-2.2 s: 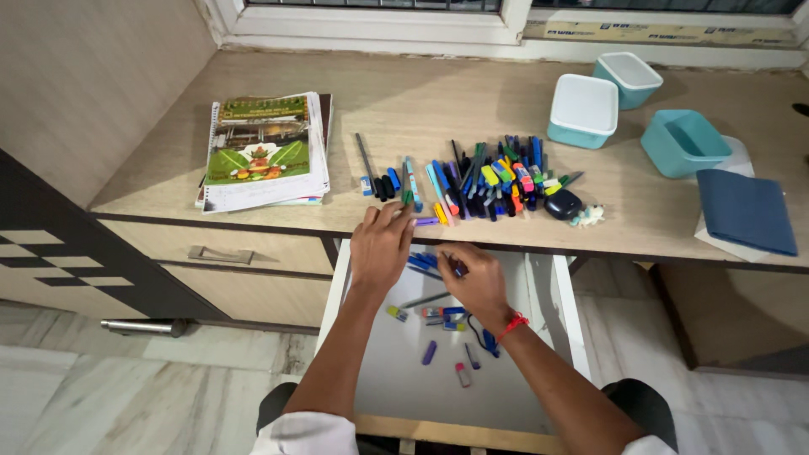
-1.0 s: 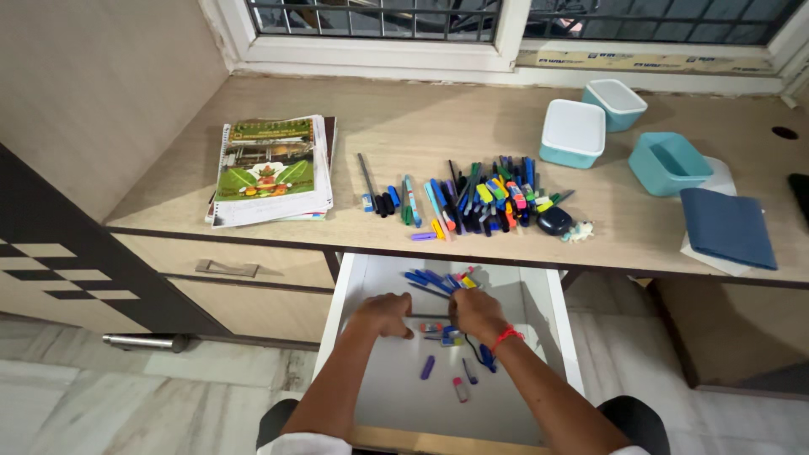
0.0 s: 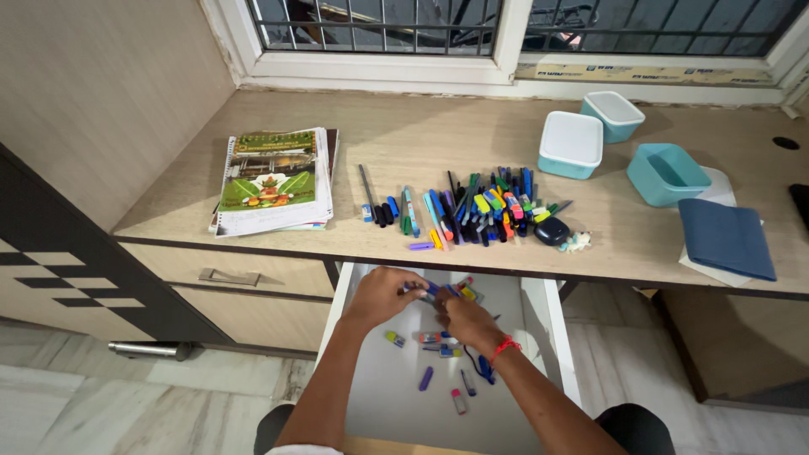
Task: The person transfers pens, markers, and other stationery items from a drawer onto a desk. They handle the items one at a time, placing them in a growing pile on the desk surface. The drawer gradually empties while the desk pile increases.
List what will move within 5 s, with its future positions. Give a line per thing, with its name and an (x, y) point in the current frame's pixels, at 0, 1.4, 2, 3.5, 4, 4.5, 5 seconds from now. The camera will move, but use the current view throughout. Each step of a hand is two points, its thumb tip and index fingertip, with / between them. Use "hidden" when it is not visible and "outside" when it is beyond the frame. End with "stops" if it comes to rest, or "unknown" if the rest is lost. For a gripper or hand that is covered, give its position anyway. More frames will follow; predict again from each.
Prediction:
grey pen: (421, 291) (419, 236) (422, 216) stops
blue pen cap: (446, 334) hidden hidden hidden (432, 285) (412, 242) (387, 235)
left hand: (425, 296)/(425, 286) (419, 258)/(418, 243) (433, 259)/(419, 231) (447, 320)/(446, 316) (425, 292)/(426, 278) (402, 252)/(402, 239) (387, 245)/(383, 239)
right hand: (440, 319)/(442, 308) (428, 335)/(432, 297) (431, 332)/(433, 295) (451, 332)/(446, 318) (438, 294)/(437, 279) (442, 278)/(448, 250) (438, 277)/(444, 256)

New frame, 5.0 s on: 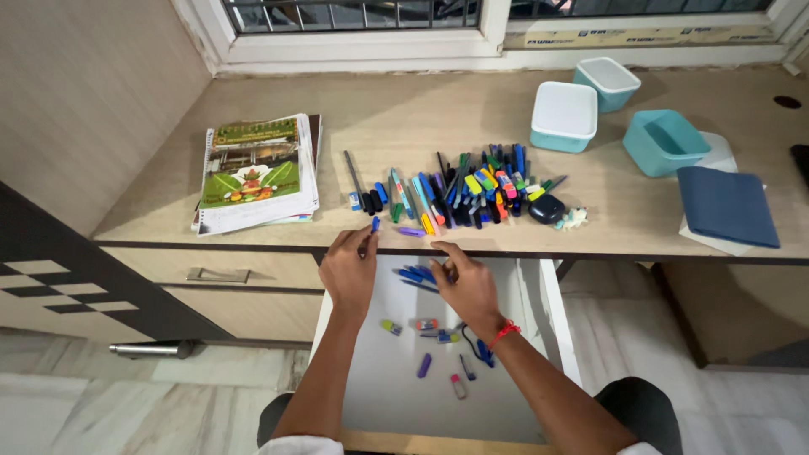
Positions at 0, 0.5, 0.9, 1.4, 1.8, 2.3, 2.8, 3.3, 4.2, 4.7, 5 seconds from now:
orange eraser with white sleeve: (423, 325) (423, 325) (423, 325) (423, 325) (420, 332) (423, 298) (427, 256) (371, 226) (382, 216) stops
left hand: (375, 236)/(371, 229) (383, 234)/(377, 231) (384, 232)/(376, 230) (402, 239)/(385, 250) (418, 256)/(398, 266) (423, 265)/(402, 267) (421, 265)/(423, 245) (372, 235)/(365, 224) (385, 237)/(381, 226) (387, 240)/(385, 230) (416, 259)/(412, 253)
right hand: (430, 265)/(435, 244) (429, 269)/(432, 251) (418, 287)/(431, 287) (435, 330)/(430, 315) (428, 338)/(430, 325) (420, 291)/(416, 278) (434, 264)/(436, 247) (426, 270)/(432, 254) (422, 275)/(425, 262) (429, 320)/(433, 309) (440, 343)/(438, 326)

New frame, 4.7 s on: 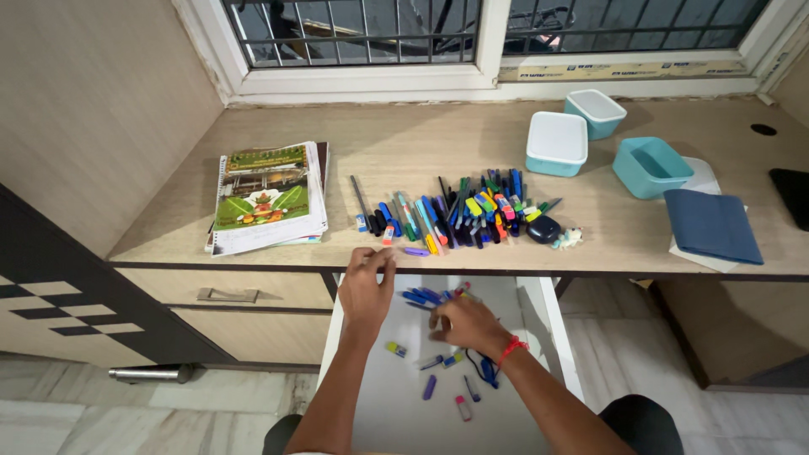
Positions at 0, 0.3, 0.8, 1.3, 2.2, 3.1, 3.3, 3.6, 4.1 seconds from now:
clear pen cap with blue clip: (431, 363) (431, 363) (428, 355) (431, 281) (394, 248) stops
yellow eraser with blue sleeve: (453, 359) (453, 359) (453, 359) (453, 359) (453, 359) (453, 359) (453, 359) (447, 356) (448, 293)
left hand: (391, 260)/(389, 250) (419, 278)/(415, 272) (426, 313)/(430, 307) (424, 283)/(422, 275) (390, 256)/(392, 243) (403, 269)/(402, 263) (428, 294)/(426, 288) (427, 300)/(428, 295) (414, 277)/(412, 273)
right hand: (432, 338)/(436, 327) (444, 362)/(441, 344) (441, 353)/(439, 343) (438, 288)/(441, 275) (431, 284)/(437, 277) (439, 345)/(426, 339) (461, 351)/(440, 350) (457, 362)/(449, 349) (440, 291)/(439, 280)

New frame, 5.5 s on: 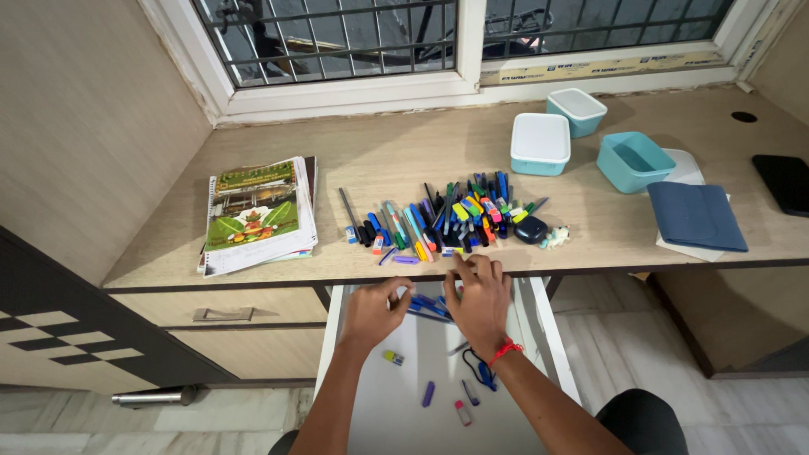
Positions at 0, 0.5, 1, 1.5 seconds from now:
yellow eraser with blue sleeve: (393, 358) (398, 359) (407, 355) (410, 333)
left hand: (411, 293)/(412, 288) (388, 357)/(402, 344) (402, 368)/(403, 352) (402, 343)/(409, 335)
right hand: (450, 274)/(455, 255) (422, 330)/(421, 323) (420, 354)/(418, 344) (423, 352)/(417, 334)

